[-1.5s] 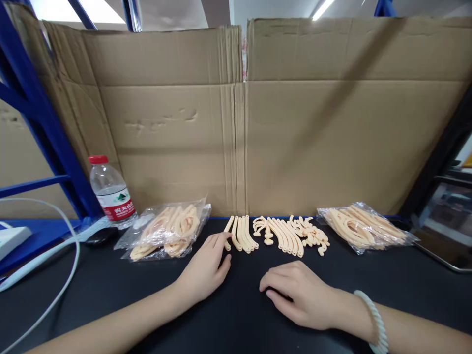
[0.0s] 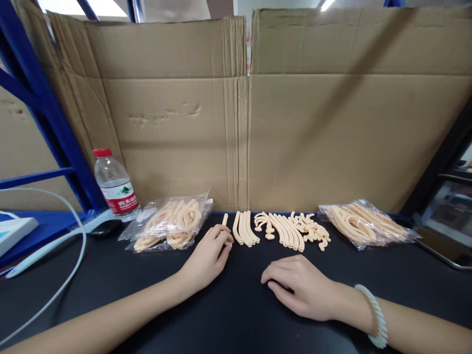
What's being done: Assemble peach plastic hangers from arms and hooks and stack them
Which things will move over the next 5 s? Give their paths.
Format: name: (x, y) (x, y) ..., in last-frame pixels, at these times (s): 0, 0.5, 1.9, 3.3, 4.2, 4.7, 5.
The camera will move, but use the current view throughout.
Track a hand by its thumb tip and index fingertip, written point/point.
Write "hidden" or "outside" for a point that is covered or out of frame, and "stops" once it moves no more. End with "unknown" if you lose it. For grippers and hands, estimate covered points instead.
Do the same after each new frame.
peach hanger arm: (223, 225) (228, 218) (239, 254) (236, 276) (235, 262) (229, 257) (226, 255)
peach hanger hook: (264, 222) (264, 222) (267, 239) (280, 260) (281, 251) (276, 247) (272, 242)
left hand: (228, 243)/(233, 247) (230, 240)/(240, 243) (255, 272)/(233, 258) (263, 283)/(252, 282) (266, 282)/(248, 268) (266, 279)/(265, 271) (263, 274)/(260, 268)
right hand: (273, 284)/(263, 288) (272, 235)/(267, 237) (279, 245)/(271, 245) (269, 278)/(269, 278) (265, 278)/(270, 282) (268, 267)/(267, 263) (281, 247)/(272, 244)

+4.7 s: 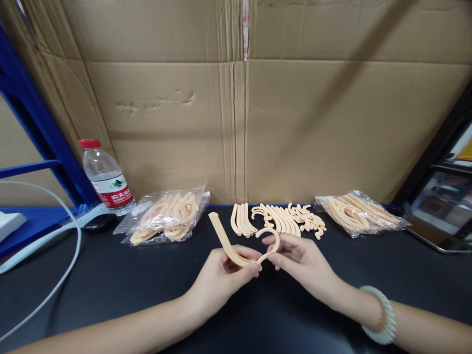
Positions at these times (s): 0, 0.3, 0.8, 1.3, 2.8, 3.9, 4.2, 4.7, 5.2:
peach hanger hook: (274, 237) (270, 232) (268, 231) (266, 234) (254, 254) (252, 254) (250, 255) (246, 257) (254, 248)
peach hanger arm: hidden hidden (286, 225) (280, 219) (287, 247) (286, 248) (287, 247) (288, 249) (286, 251)
left hand: (264, 267)/(263, 260) (262, 263)/(259, 257) (261, 262)/(257, 256) (261, 263)/(255, 258) (266, 278)/(260, 271) (263, 283)/(258, 277) (263, 282)/(260, 275) (264, 280)/(259, 273) (264, 273)/(253, 272)
right hand: (267, 255)/(265, 252) (278, 237)/(270, 234) (284, 222)/(276, 226) (291, 221)/(287, 220) (266, 270)/(266, 266) (264, 275)/(262, 271) (264, 275)/(262, 270) (263, 277)/(263, 270) (263, 282)/(259, 274)

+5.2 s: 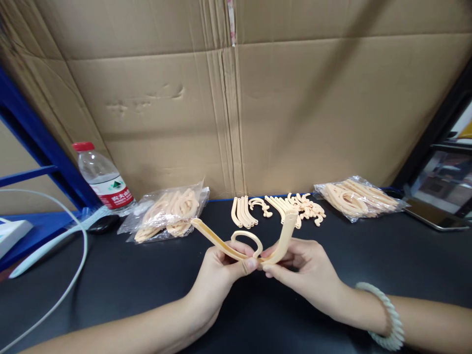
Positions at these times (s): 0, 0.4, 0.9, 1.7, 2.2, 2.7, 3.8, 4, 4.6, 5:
peach hanger arm: (223, 247) (221, 242) (253, 270) (245, 256) (245, 257) (247, 252) stops
peach hanger hook: (254, 239) (253, 225) (271, 231) (269, 227) stops
peach hanger arm: (285, 239) (298, 243) (330, 260) (312, 248) (323, 258) (315, 255) stops
peach hanger hook: hidden hidden hidden hidden hidden hidden (258, 197) (258, 197) (259, 199) (260, 180)
left hand: (264, 261)/(253, 261) (258, 249)/(248, 249) (237, 263)/(231, 265) (223, 254)/(222, 260) (224, 255)/(225, 251) (217, 242)/(221, 245) (221, 233)/(225, 227) (234, 216)/(234, 213) (238, 207)/(235, 202) (237, 207)/(234, 203)
right hand: (262, 269)/(259, 263) (281, 244)/(283, 235) (322, 256)/(329, 251) (313, 246)/(318, 249) (318, 241)/(317, 243) (323, 224)/(323, 233) (318, 208)/(318, 219) (291, 198)/(290, 204) (262, 202)/(265, 200) (262, 187)/(263, 191)

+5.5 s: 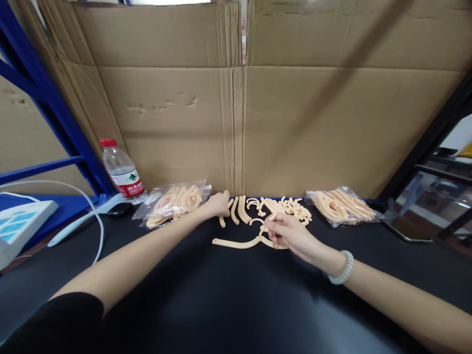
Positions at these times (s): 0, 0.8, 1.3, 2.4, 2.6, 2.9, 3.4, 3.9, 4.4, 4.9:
peach hanger arm: (223, 209) (232, 244) (232, 249) (234, 250) (234, 249) (230, 251) (227, 245) (228, 247) (225, 247) (223, 246)
peach hanger hook: (270, 216) (271, 233) (267, 224) (269, 227) (268, 227) (260, 229) (251, 228) (251, 229) (247, 236) (245, 240)
peach hanger arm: hidden hidden hidden hidden hidden (269, 208) (271, 209) (279, 202) (270, 206) (279, 218)
left hand: (234, 206)/(231, 200) (240, 247)/(232, 243) (241, 254)/(242, 249) (244, 255)/(244, 253) (245, 254)/(241, 249) (253, 256)/(247, 251) (258, 256)/(254, 259) (259, 261)/(256, 263) (256, 261)/(254, 260) (256, 259)/(253, 259)
right hand: (262, 222)/(267, 228) (263, 244)/(264, 243) (263, 243)/(263, 248) (259, 244)/(263, 249) (257, 245)/(264, 250) (255, 250)/(260, 256) (274, 218)/(270, 214) (284, 206)/(275, 205) (278, 221)/(277, 214) (265, 242)/(265, 236)

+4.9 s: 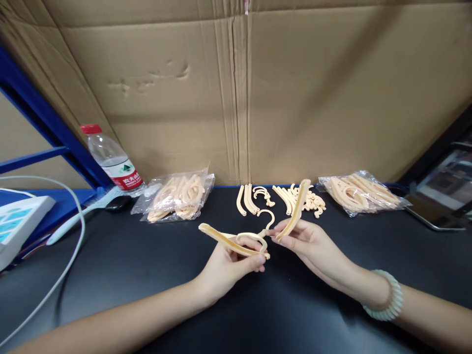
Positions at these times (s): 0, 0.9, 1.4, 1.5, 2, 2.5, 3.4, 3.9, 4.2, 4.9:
peach hanger arm: (232, 245) (233, 249) (231, 238) (227, 237) (241, 251) (244, 253) (247, 251) (247, 244) (248, 238) (247, 235)
peach hanger hook: (257, 238) (252, 247) (254, 225) (250, 220) (281, 229) (269, 217) (270, 218) (271, 218) (271, 213) (272, 211)
peach hanger arm: (296, 212) (288, 239) (294, 238) (290, 238) (301, 249) (298, 251) (300, 250) (300, 246) (298, 239) (297, 235)
left hand: (270, 259)/(266, 257) (272, 267)/(268, 263) (268, 252)/(256, 252) (260, 246)/(247, 247) (244, 253)/(238, 248) (238, 254)/(241, 255) (237, 247)/(244, 248) (238, 244)/(242, 248) (239, 237)/(247, 236) (236, 232)/(248, 231)
right hand: (279, 238)/(278, 230) (271, 260)/(270, 259) (274, 255)/(282, 248) (286, 245)/(291, 240) (311, 248)/(318, 248) (310, 253)/(315, 251) (313, 254)/(316, 249) (310, 249)/(317, 244) (307, 242)/(315, 236) (307, 235)/(316, 234)

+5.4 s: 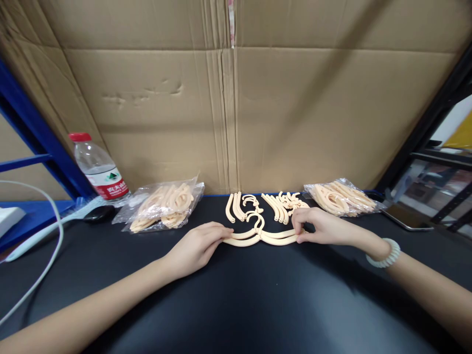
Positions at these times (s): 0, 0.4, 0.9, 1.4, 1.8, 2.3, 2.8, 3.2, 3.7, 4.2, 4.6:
peach hanger arm: (285, 241) (285, 243) (297, 234) stops
peach hanger arm: (228, 208) (228, 208) (228, 208) (229, 207) (223, 204) (230, 221) (225, 246) (226, 251) (229, 262) stops
peach hanger hook: (250, 196) (250, 196) (250, 196) (251, 197) (253, 194) (267, 190) (281, 237) (278, 231) (273, 230) (274, 234) (273, 246)
left hand: (224, 238)/(236, 237) (222, 239)/(235, 238) (219, 234)/(227, 232) (233, 206)/(230, 201) (231, 205)/(228, 198) (240, 224)/(238, 218) (247, 253)/(236, 249) (249, 258)/(242, 255) (252, 261)/(244, 264) (252, 265)/(243, 269) (251, 265)/(240, 267)
right hand: (294, 239)/(302, 237) (294, 239)/(301, 237) (295, 220)/(296, 222) (251, 197)/(259, 199) (252, 194)/(254, 194) (271, 211)/(270, 212) (266, 253)/(266, 250) (263, 253)/(259, 253) (261, 258)/(258, 257) (257, 261)/(259, 260) (257, 261)/(259, 260)

